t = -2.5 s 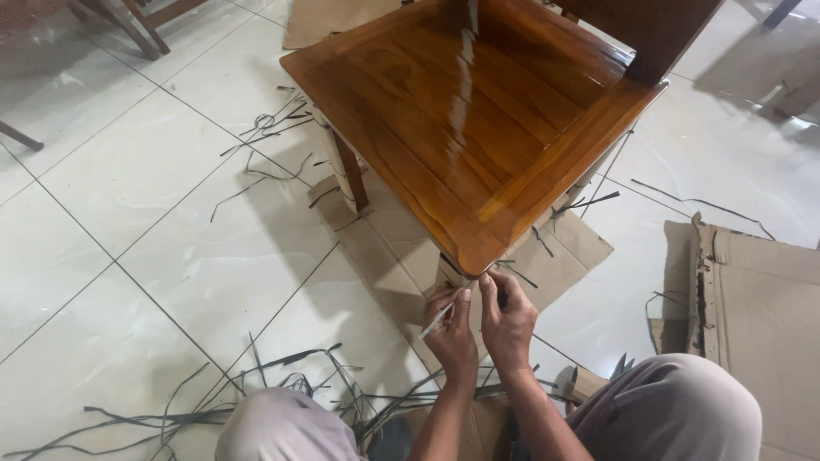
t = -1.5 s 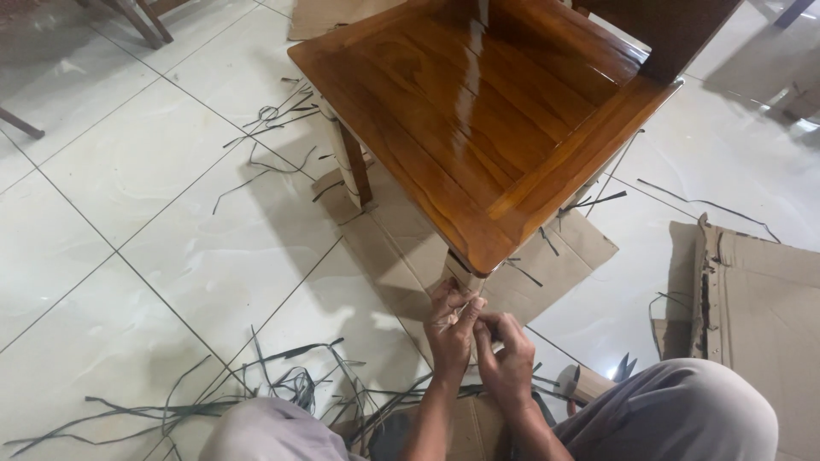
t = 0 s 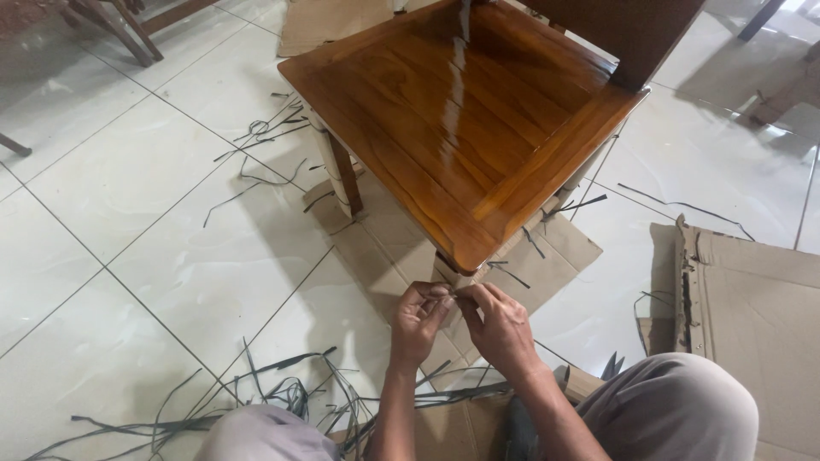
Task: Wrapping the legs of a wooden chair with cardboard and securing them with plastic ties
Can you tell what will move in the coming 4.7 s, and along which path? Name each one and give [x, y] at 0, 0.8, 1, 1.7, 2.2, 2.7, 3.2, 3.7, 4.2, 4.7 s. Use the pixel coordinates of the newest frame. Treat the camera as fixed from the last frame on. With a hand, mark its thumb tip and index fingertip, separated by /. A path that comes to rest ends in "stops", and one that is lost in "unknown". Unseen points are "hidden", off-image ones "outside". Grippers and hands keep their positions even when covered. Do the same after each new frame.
left hand: [451, 300]/[447, 295] [454, 285]/[453, 289] [457, 287]/[459, 289] [455, 300]/[462, 287] [466, 302]/[464, 287] [447, 291]/[450, 293] [431, 280]/[435, 283] [431, 280]/[431, 275] [436, 277]/[434, 277] [428, 278]/[430, 280]
right hand: [463, 302]/[457, 298] [465, 294]/[466, 295] [470, 292]/[475, 290] [464, 294]/[465, 292] [465, 300]/[464, 304] [469, 301]/[469, 293] [480, 289]/[479, 285] [480, 296]/[473, 300] [466, 292]/[461, 296] [469, 292]/[462, 285]

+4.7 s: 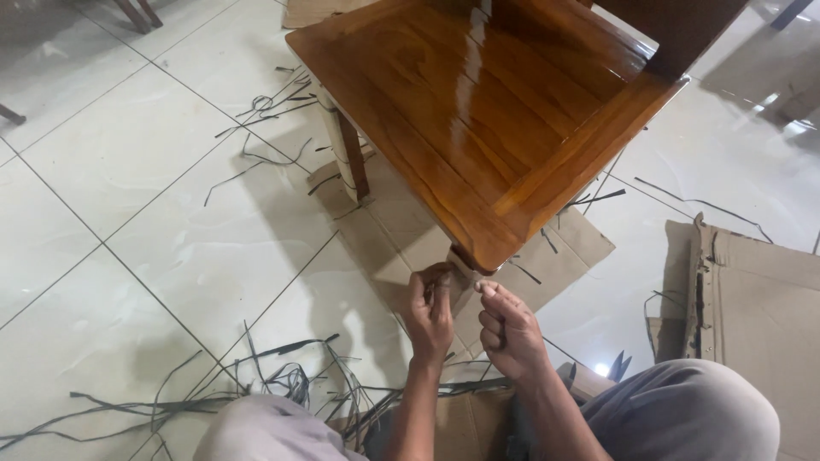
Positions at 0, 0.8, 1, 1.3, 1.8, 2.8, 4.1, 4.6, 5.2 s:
left hand: [446, 275]/[448, 277] [462, 291]/[468, 287] [463, 286]/[468, 279] [465, 284]/[469, 283] [461, 284]/[465, 284] [455, 286]/[458, 286] [457, 284]/[456, 287] [437, 275]/[440, 278] [454, 278]/[451, 273]
right hand: [487, 292]/[479, 284] [466, 291]/[467, 290] [470, 289]/[473, 286] [476, 289]/[475, 287] [473, 287]/[481, 290] [469, 292]/[463, 290] [465, 291]/[460, 297] [488, 288]/[485, 294] [498, 293]/[494, 286]

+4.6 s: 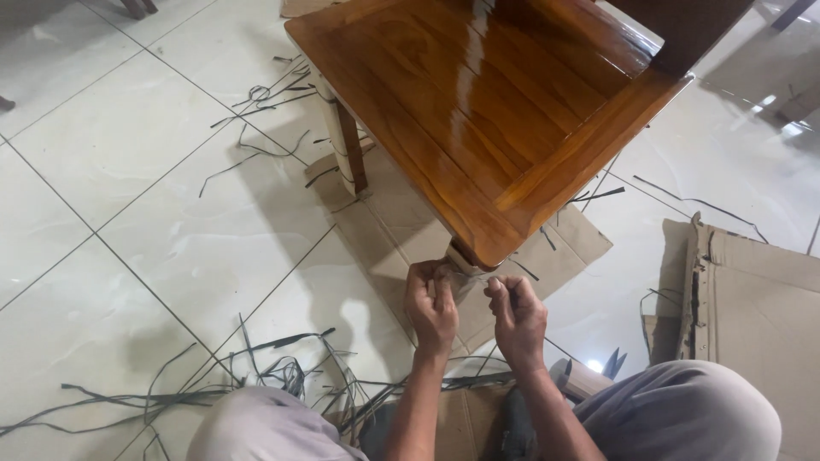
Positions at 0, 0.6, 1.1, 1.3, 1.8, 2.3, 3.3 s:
left hand: [443, 269]/[446, 272] [460, 272]/[457, 267] [460, 271]/[457, 268] [459, 269]/[456, 267] [462, 269]/[454, 262] [475, 276]/[450, 242] [392, 347]/[386, 338]
right hand: [494, 282]/[490, 288] [503, 288]/[499, 280] [503, 292]/[495, 298] [511, 289]/[501, 294] [497, 289]/[488, 296] [513, 306]/[504, 311] [408, 379]/[405, 366]

